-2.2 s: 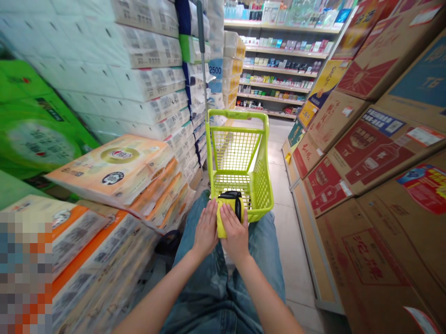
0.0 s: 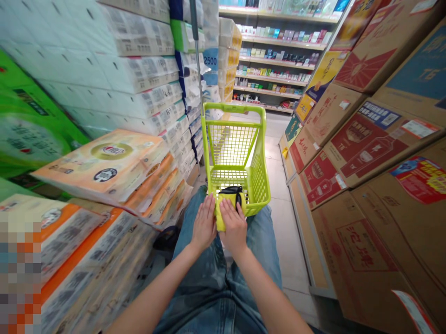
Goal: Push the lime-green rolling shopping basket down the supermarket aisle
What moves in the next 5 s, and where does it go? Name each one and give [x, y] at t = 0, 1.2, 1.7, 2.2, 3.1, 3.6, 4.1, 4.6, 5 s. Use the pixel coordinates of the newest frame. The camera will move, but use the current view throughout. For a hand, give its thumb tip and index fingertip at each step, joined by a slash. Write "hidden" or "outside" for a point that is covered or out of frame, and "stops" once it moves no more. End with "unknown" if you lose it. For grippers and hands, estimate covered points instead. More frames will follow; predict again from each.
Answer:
yellow and black cleaning cloth: [229, 208] [269, 206] [228, 208] [249, 204] [225, 207] [266, 204] [250, 208] [227, 207] [258, 206]
right hand: [224, 222]/[219, 202] [268, 222]/[262, 202] [225, 224]/[218, 204] [242, 218]/[240, 198] [221, 221]/[216, 201] [263, 221]/[258, 201] [252, 223]/[243, 205] [224, 221]/[218, 201] [261, 224]/[252, 203]

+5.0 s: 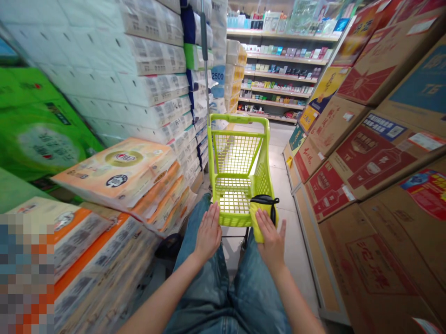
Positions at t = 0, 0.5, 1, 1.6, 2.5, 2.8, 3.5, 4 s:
yellow and black cleaning cloth: [263, 216] [231, 215] [272, 215] [232, 216] [235, 217] [274, 216] [260, 217] [230, 216]
right hand: [266, 236]/[257, 212] [228, 230]/[221, 209] [274, 233]/[266, 212] [229, 231]/[221, 211] [236, 233]/[226, 214] [275, 235]/[269, 213] [263, 235]/[253, 213] [227, 230]/[221, 210]

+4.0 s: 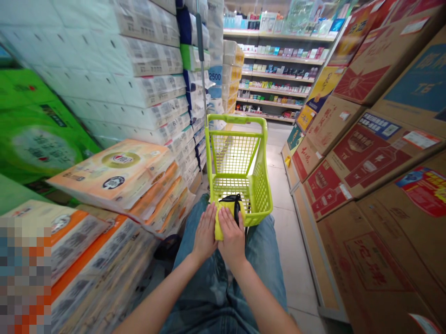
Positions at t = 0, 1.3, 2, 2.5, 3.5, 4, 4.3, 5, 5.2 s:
yellow and black cleaning cloth: [228, 216] [270, 212] [264, 215] [226, 216] [252, 217] [231, 216] [252, 217] [230, 216] [263, 215]
right hand: [225, 230]/[219, 210] [271, 230]/[265, 210] [266, 233]/[258, 214] [223, 232]/[215, 212] [254, 235]/[245, 216] [227, 230]/[222, 211] [254, 233]/[244, 214] [230, 232]/[219, 214] [265, 230]/[256, 212]

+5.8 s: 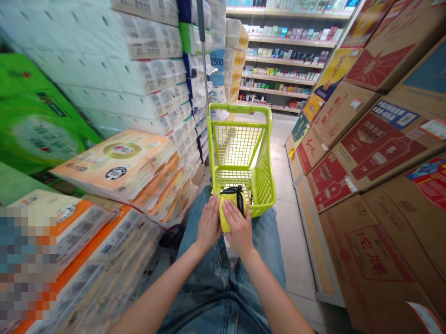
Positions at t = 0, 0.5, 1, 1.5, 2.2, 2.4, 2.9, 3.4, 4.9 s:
yellow and black cleaning cloth: [231, 208] [255, 207] [267, 206] [230, 206] [241, 207] [231, 207] [257, 206] [263, 207] [263, 207]
right hand: [230, 222]/[220, 204] [250, 220]/[245, 202] [268, 222]/[259, 203] [227, 220]/[220, 200] [237, 220]/[231, 201] [228, 222]/[219, 203] [252, 221]/[247, 201] [265, 222]/[256, 204] [264, 221]/[255, 204]

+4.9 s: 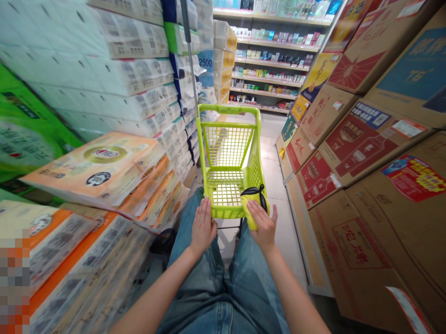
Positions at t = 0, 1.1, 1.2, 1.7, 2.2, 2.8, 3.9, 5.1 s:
yellow and black cleaning cloth: [254, 207] [235, 208] [219, 209] [262, 204] [232, 208] [219, 208] [259, 207] [220, 208]
right hand: [256, 220]/[246, 204] [230, 222]/[226, 204] [216, 223]/[211, 204] [262, 219]/[257, 202] [234, 226]/[223, 207] [215, 222]/[210, 203] [263, 224]/[252, 204] [216, 223]/[210, 204]

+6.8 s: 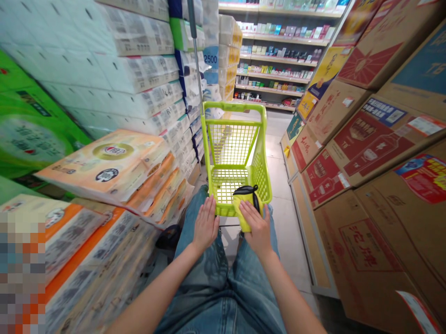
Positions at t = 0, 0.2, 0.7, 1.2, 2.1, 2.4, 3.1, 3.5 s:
lime-green shopping cart: [236, 159] [236, 159] [236, 159] [236, 159] [236, 159] [239, 158] [250, 143] [250, 142]
yellow and black cleaning cloth: [246, 207] [267, 203] [236, 207] [238, 207] [264, 201] [262, 199] [252, 171] [233, 171]
left hand: [217, 216]/[215, 200] [218, 217]/[216, 200] [216, 216]/[215, 200] [217, 217]/[215, 200] [217, 213]/[215, 196] [222, 203]/[213, 187] [221, 163]/[216, 154] [222, 164]/[207, 153]
right hand: [250, 223]/[239, 205] [270, 219]/[260, 202] [239, 223]/[228, 206] [234, 221]/[228, 202] [267, 215]/[257, 202] [265, 212]/[256, 200] [248, 179]/[244, 171] [228, 177]/[228, 170]

